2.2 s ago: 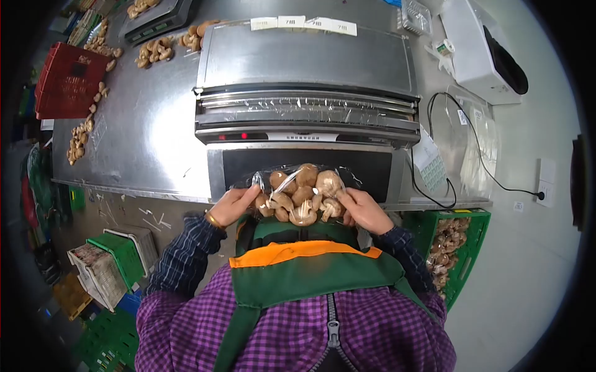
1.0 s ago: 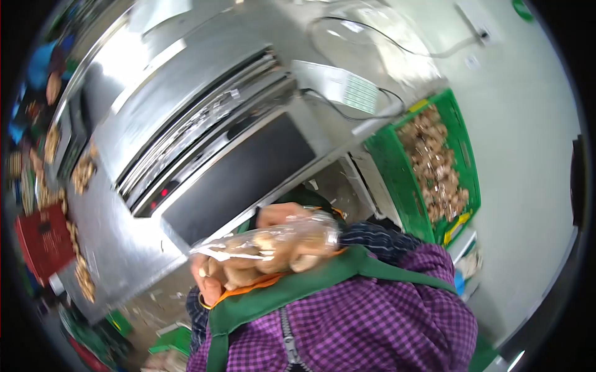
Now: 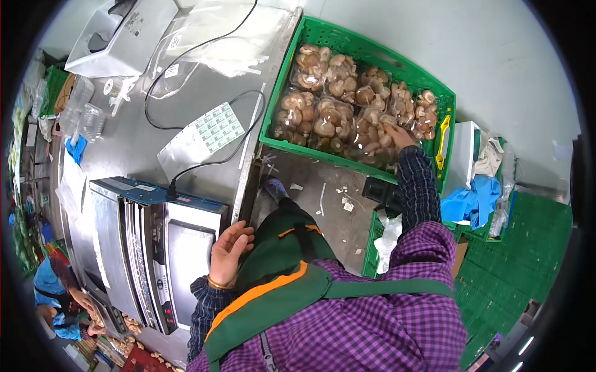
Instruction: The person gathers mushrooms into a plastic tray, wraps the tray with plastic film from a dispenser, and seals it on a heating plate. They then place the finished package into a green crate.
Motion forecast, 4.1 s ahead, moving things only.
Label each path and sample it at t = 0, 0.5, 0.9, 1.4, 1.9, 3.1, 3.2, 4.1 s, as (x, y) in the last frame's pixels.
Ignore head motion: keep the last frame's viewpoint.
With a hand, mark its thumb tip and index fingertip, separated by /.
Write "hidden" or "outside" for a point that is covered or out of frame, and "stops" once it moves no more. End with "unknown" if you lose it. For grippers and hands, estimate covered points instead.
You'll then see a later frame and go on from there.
clear tray of mushrooms: (119, 340) (119, 340) (119, 340) (142, 307) (177, 331) (113, 280) (114, 276) (97, 320)
clear plastic wrapping film: (142, 265) (142, 265) (142, 265) (142, 265) (142, 265) (142, 265) (142, 265) (119, 309)
left hand: (244, 238)/(243, 223) (215, 250)/(214, 237) (156, 328)/(154, 322) (156, 319)/(152, 319) (193, 340)/(189, 339) (125, 300)/(116, 298) (129, 299)/(119, 296) (122, 358)/(123, 355)
right hand: (386, 123)/(382, 124) (376, 109)/(381, 97) (154, 164)/(154, 155) (140, 289)/(137, 286) (180, 350)/(169, 340) (104, 270)/(94, 248) (104, 264)/(98, 242) (73, 294)/(74, 299)

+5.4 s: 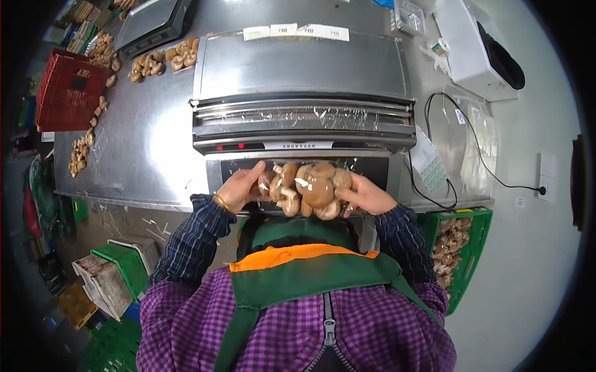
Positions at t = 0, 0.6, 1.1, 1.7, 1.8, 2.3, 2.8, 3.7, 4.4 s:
clear tray of mushrooms: (304, 190) (300, 222) (301, 261) (349, 210) (376, 212) (426, 300) (412, 286) hidden hidden
clear tray of mushrooms: (183, 54) (183, 54) (183, 54) (183, 54) (183, 54) (183, 54) (183, 54) (183, 54) (184, 84)
left hand: (262, 163)/(275, 178) (248, 215)/(257, 223) (282, 225)/(291, 219) (311, 215)/(327, 207) (350, 220)/(356, 205) (391, 242)/(390, 232) (395, 238)/(391, 227) (169, 105)/(171, 101) (167, 104)/(167, 102)
right hand: (337, 190)/(330, 181) (360, 213)/(358, 213) (314, 249)/(304, 244) (393, 239)/(382, 204) (410, 236)/(395, 208) (443, 312)/(440, 304) (427, 293)/(419, 295) (410, 137)/(409, 128) (226, 141)/(221, 134)

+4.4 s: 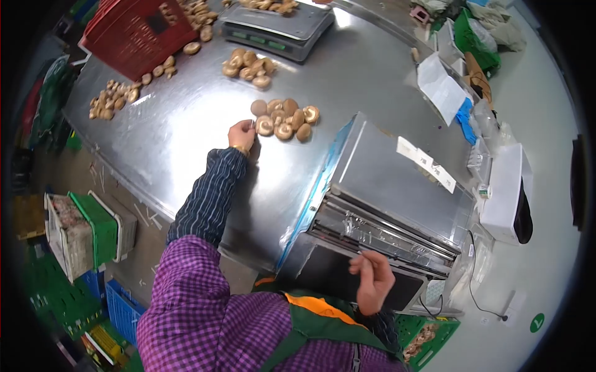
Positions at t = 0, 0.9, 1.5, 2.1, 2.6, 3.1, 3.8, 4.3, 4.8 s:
clear tray of mushrooms: (284, 120) (238, 213) (234, 211) (285, 208) (425, 208) (430, 211) (430, 211) (401, 284) (365, 297)
clear plastic wrapping film: (386, 237) (386, 237) (386, 237) hidden hidden (385, 230) (414, 180) (396, 247) (397, 236)
left hand: (253, 128)/(252, 124) (221, 213)/(218, 201) (201, 203)/(197, 196) (225, 211)/(221, 181) (399, 195)/(413, 180) (362, 232)/(361, 220) (420, 159)/(412, 154) (387, 258)/(381, 263) (342, 285)/(333, 291)
right hand: (365, 261)/(363, 253) (251, 221)/(271, 195) (250, 221)/(266, 193) (322, 232)/(350, 187) (444, 226)/(455, 206) (431, 256)/(435, 254) (468, 197)/(467, 184) (426, 289)/(423, 273) (393, 303)/(390, 298)

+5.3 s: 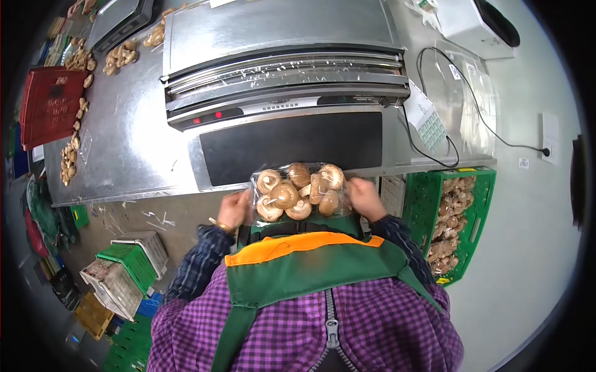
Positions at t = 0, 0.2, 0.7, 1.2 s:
clear tray of mushrooms: (299, 193) (298, 191) (347, 224) (446, 232)
left hand: (250, 192)/(252, 200) (276, 197)/(278, 183) (295, 202)/(302, 194) (423, 244)/(433, 228)
right hand: (346, 181)/(342, 181) (332, 183)/(320, 183) (402, 206)/(378, 197) (443, 248)/(445, 239)

